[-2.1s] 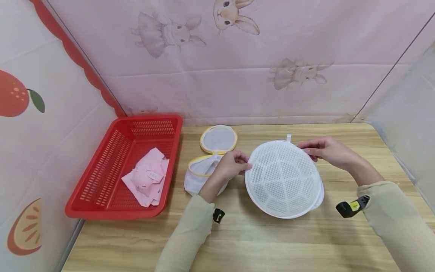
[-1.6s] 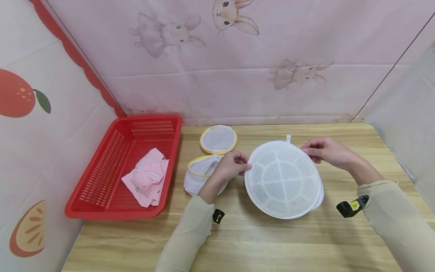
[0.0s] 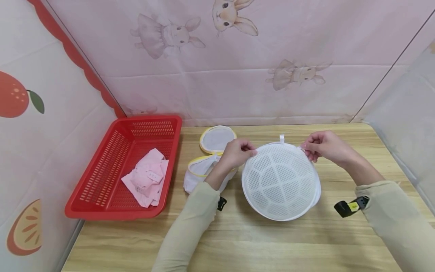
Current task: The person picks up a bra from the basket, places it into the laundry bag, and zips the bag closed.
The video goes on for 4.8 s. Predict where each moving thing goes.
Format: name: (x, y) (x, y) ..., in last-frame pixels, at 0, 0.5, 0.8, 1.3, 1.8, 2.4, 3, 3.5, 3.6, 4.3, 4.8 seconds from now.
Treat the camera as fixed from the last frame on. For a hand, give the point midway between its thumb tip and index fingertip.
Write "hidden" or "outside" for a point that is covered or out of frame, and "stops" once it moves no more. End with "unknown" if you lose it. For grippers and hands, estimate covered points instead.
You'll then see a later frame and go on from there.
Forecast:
white round mesh laundry bag: (281, 181) (279, 179) (278, 179) (278, 179) (280, 174) (281, 170) (279, 171) (281, 172) (283, 172) (281, 171) (291, 170)
left hand: (253, 152) (249, 153) (257, 148) (253, 149) (252, 145) (256, 144) (253, 145) (258, 145) (258, 147) (249, 146) (263, 148)
right hand: (298, 149) (305, 151) (299, 146) (303, 147) (307, 145) (307, 138) (309, 145) (307, 141) (307, 141) (314, 146) (315, 136)

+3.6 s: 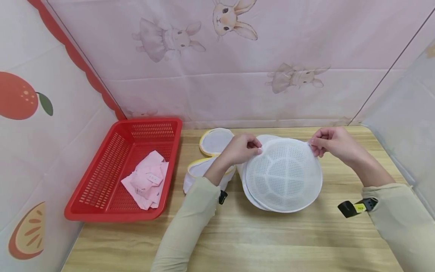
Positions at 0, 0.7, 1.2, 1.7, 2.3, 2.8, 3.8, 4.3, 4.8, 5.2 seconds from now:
left hand: (258, 149) (249, 149) (263, 150) (260, 152) (254, 149) (258, 149) (258, 143) (251, 142) (246, 146) (251, 138)

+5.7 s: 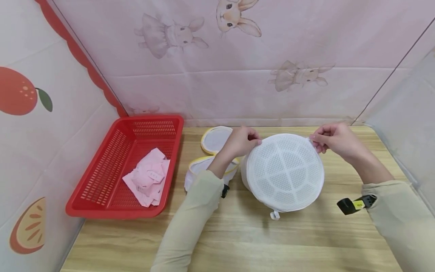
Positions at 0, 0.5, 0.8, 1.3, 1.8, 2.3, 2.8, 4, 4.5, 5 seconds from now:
left hand: (257, 142) (245, 144) (248, 145) (258, 141) (249, 143) (254, 146) (256, 146) (256, 145) (251, 145) (254, 148)
right hand: (308, 140) (313, 147) (312, 145) (305, 138) (312, 148) (309, 143) (306, 144) (305, 140) (309, 146) (313, 147)

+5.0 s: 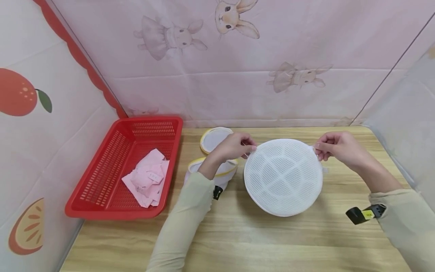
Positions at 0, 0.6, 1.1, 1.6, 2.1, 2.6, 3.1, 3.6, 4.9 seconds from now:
white round mesh laundry bag: (283, 177) (282, 178) (279, 177) (282, 175) (280, 176) (279, 173) (279, 168) (279, 167) (294, 153)
left hand: (253, 149) (258, 148) (251, 147) (257, 147) (254, 147) (250, 148) (244, 156) (235, 157) (220, 154)
right hand: (311, 147) (300, 141) (306, 145) (300, 137) (305, 144) (304, 145) (306, 154) (307, 158) (328, 149)

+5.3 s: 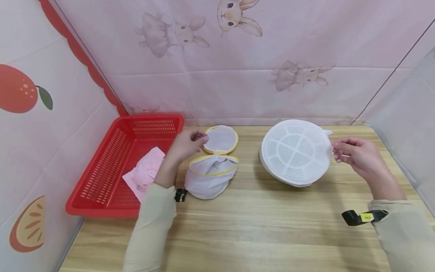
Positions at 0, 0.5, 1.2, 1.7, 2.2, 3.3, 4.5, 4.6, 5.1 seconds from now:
left hand: (204, 139) (161, 133) (144, 145) (140, 147) (139, 156) (137, 163) stops
right hand: (330, 144) (307, 146) (253, 164) (240, 160) (230, 166) (234, 176) (237, 170) stops

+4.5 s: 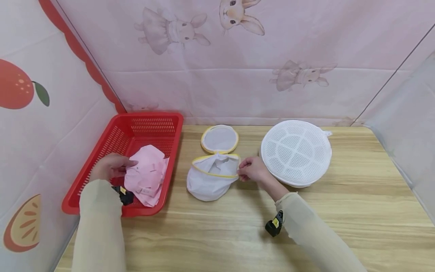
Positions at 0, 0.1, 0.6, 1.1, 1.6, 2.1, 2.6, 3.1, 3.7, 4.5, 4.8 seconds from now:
yellow-trimmed mesh laundry bag: (213, 176) (213, 176) (214, 178) (218, 177) (223, 180) (225, 181) (226, 182) (226, 185) (226, 186) (227, 192) (229, 193)
pink bra: (147, 175) (147, 175) (142, 173) (145, 159) (151, 136) (184, 129) (214, 134) (224, 144) (231, 152) (224, 161) (221, 167)
right hand: (235, 170) (236, 170) (238, 170) (239, 167) (244, 165) (246, 164) (247, 165) (248, 165) (248, 163) (248, 159) (249, 156)

